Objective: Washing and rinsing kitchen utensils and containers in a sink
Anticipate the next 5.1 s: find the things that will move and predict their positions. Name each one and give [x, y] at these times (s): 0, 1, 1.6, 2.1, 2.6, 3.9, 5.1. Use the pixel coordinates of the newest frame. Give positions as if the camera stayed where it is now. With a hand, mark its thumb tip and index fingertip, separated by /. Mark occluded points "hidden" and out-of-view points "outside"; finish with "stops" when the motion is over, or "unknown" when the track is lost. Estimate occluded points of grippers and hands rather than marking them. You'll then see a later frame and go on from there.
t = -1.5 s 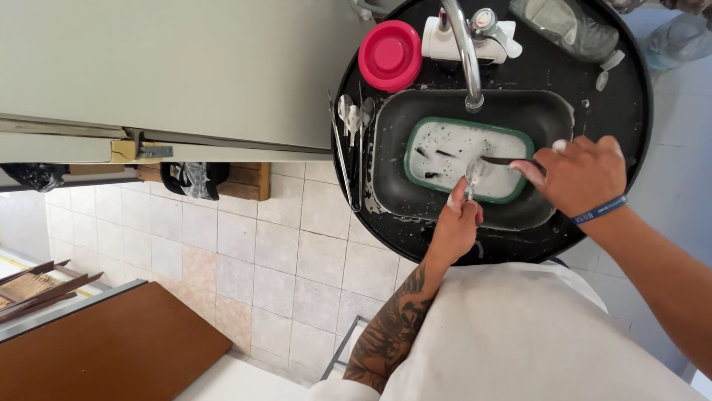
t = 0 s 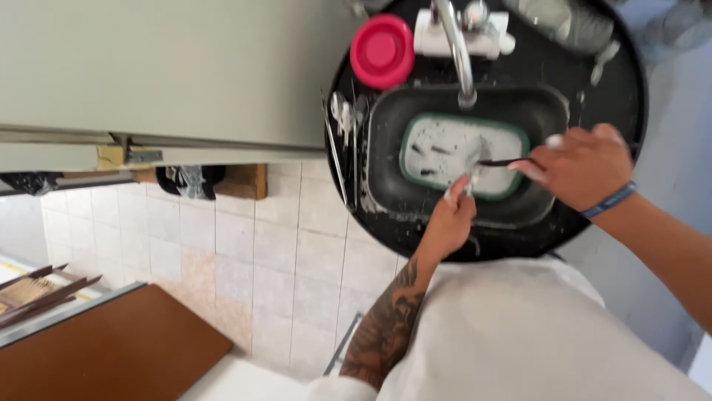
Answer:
metal spoon with dark red handle: [468, 187] [502, 187] [504, 191] [473, 196] [437, 210] [408, 210] [411, 212]
large knife with black handle: [551, 163] [613, 156] [618, 161] [561, 186] [518, 179] [487, 188] [483, 185]
left hand: [469, 196]/[464, 176] [504, 196]/[506, 172] [509, 201]/[506, 173] [473, 210]/[471, 182] [434, 219]/[435, 192] [403, 221]/[415, 194] [405, 220]/[422, 199]
right hand: [515, 163]/[545, 163] [567, 166]/[606, 166] [573, 172]/[620, 174] [518, 190]/[555, 193] [483, 184]/[524, 184] [448, 203]/[485, 184] [449, 196]/[492, 185]

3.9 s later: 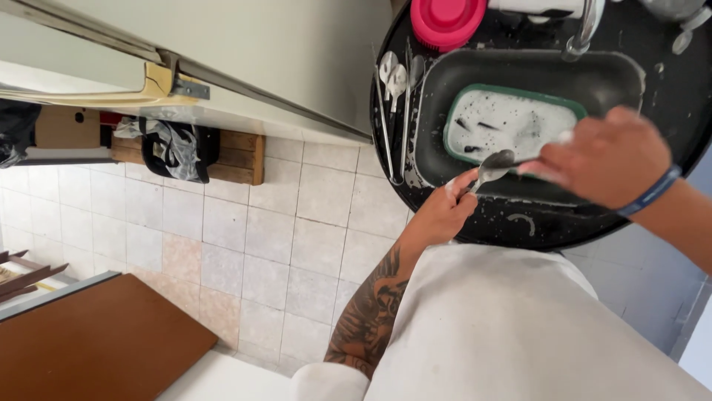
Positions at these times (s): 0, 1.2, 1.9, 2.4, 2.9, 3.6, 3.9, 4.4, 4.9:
large knife with black handle: [573, 159] [571, 155] [569, 155] [568, 156] [562, 161] [570, 145] [562, 151] [580, 147] [588, 154]
left hand: [472, 195]/[479, 168] [477, 193]/[489, 173] [474, 196]/[491, 175] [472, 195]/[491, 175] [473, 189]/[485, 166] [471, 189]/[478, 167] [472, 181]/[486, 160] [471, 183]/[478, 162] [476, 185]/[478, 164]
right hand: [527, 176]/[566, 156] [528, 168]/[579, 156] [531, 162]/[588, 163] [532, 166]/[580, 161] [523, 168]/[576, 166] [531, 154]/[588, 155] [520, 160]/[576, 159] [543, 149]/[587, 150] [550, 154]/[593, 157]

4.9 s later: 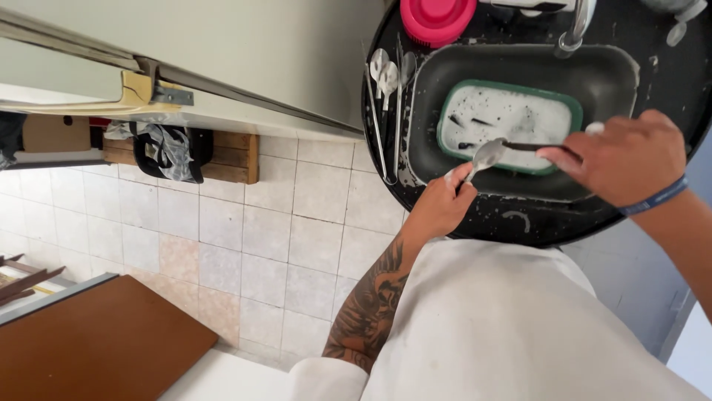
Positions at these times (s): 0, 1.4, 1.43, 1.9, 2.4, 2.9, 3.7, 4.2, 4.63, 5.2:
metal spoon with dark red handle: [469, 176] [481, 175] [482, 175] [488, 175] [487, 180] [489, 178] [497, 181] [499, 180] [503, 185] [512, 198]
large knife with black handle: [581, 151] [590, 169] [586, 172] [600, 154] [606, 161] [603, 163] [613, 155] [606, 168] stops
left hand: [469, 185]/[470, 162] [482, 186]/[487, 164] [483, 186]/[489, 165] [485, 188]/[497, 166] [485, 192]/[497, 176] [488, 190]/[495, 180] [498, 190]/[496, 168] [498, 193]/[509, 172] [504, 196]/[512, 179] [517, 194]/[522, 191]
right hand: [543, 151]/[586, 154] [551, 164]/[587, 166] [549, 164]/[586, 168] [565, 148]/[604, 159] [561, 167]/[611, 172] [560, 169]/[607, 176] [571, 158]/[615, 166] [566, 162]/[610, 177] [585, 179]/[579, 173] [554, 169]/[596, 184]

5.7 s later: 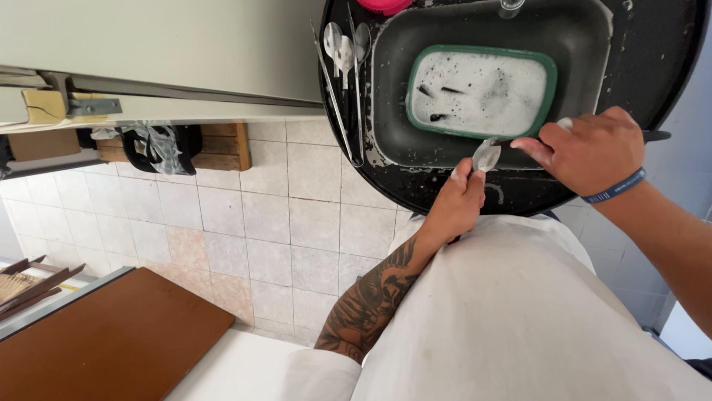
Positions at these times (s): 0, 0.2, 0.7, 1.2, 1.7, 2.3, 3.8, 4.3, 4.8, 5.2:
large knife with black handle: [573, 138] [579, 135] [577, 139] [585, 138] [584, 146] [589, 141] [590, 143] [587, 141] stops
left hand: [480, 172]/[487, 178] [480, 171]/[489, 176] [482, 174]/[484, 184] [482, 175]/[493, 175] [484, 179]/[491, 171] [485, 176]/[491, 169] [487, 175]/[493, 174] [488, 179]/[488, 180] [491, 179]/[485, 186] [494, 176]/[491, 184]
right hand: [515, 141]/[563, 152] [520, 135]/[569, 150] [518, 140]/[568, 152] [523, 137]/[574, 152] [525, 152]/[579, 164] [528, 146]/[585, 159] [529, 149]/[581, 157] [529, 143]/[573, 149] [521, 146]/[570, 161] [527, 149]/[565, 158]

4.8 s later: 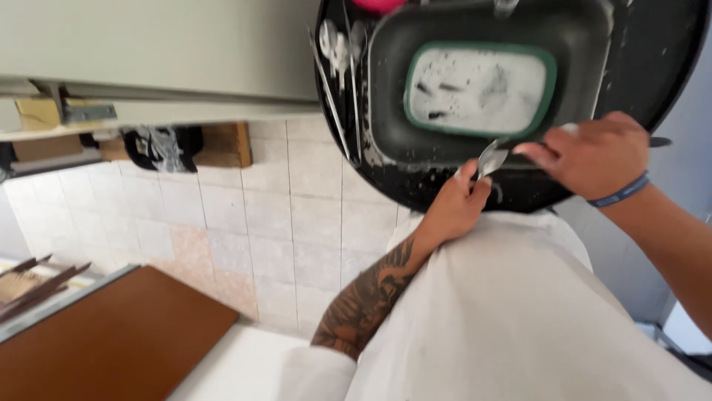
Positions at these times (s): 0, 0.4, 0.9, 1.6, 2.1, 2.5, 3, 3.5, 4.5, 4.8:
metal spoon with dark red handle: [478, 178] [481, 175] [457, 158] [430, 139] [431, 132] [449, 130] [455, 132] [468, 129] [477, 119] [478, 120]
large knife with black handle: [576, 143] [580, 144] [672, 16] [677, 12] stops
green and yellow sponge: hidden hidden hidden [476, 75] [450, 101] [455, 106] [467, 110] [485, 90] [497, 102] [499, 103]
left hand: [488, 178]/[482, 185] [491, 175]/[487, 183] [468, 152]/[477, 140] [440, 136]/[444, 125] [438, 125]/[442, 119] [452, 119]/[456, 109] [461, 124]/[465, 122] [463, 103]/[479, 110] [474, 111]/[484, 100] [475, 113]/[483, 103]
right hand: [518, 145]/[567, 159] [524, 148]/[563, 155] outside/[690, 1] [488, 80]/[482, 58] [441, 99]/[448, 99] [454, 107]/[451, 96] [458, 128]/[463, 121] [473, 97]/[482, 74] [479, 102]/[488, 94] [484, 99]/[490, 97]

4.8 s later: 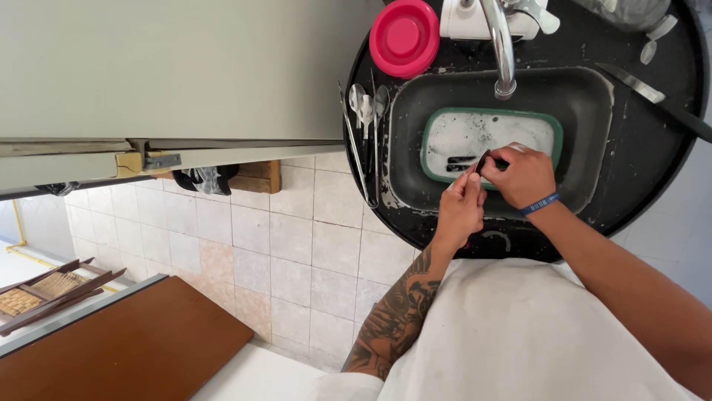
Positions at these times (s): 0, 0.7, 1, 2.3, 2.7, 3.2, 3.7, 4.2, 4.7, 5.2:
metal spoon with dark red handle: [476, 180] [472, 178] [474, 180] [472, 196] [474, 194] [475, 191] [468, 191] [477, 174] [473, 188] [459, 175]
green and yellow sponge: [500, 164] [505, 165] [499, 166] [482, 171] [488, 171] [524, 132] [486, 163] [496, 157] [487, 166] hidden
left hand: [473, 175]/[481, 166] [468, 174]/[476, 164] [470, 175]/[478, 164] [467, 181]/[482, 187] [472, 180]/[483, 185] [473, 185]/[475, 191] [464, 167]/[478, 178] [478, 177]/[486, 188] [467, 177]/[480, 179] [443, 168]/[454, 172]
right hand: [486, 160]/[492, 158] [490, 159]/[496, 159] [487, 160]/[492, 160] [478, 178]/[476, 171] [479, 178]/[483, 169] [521, 136]/[519, 132] [473, 168]/[480, 159] [501, 160]/[495, 141] [471, 166]/[490, 157] [437, 197]/[455, 203]

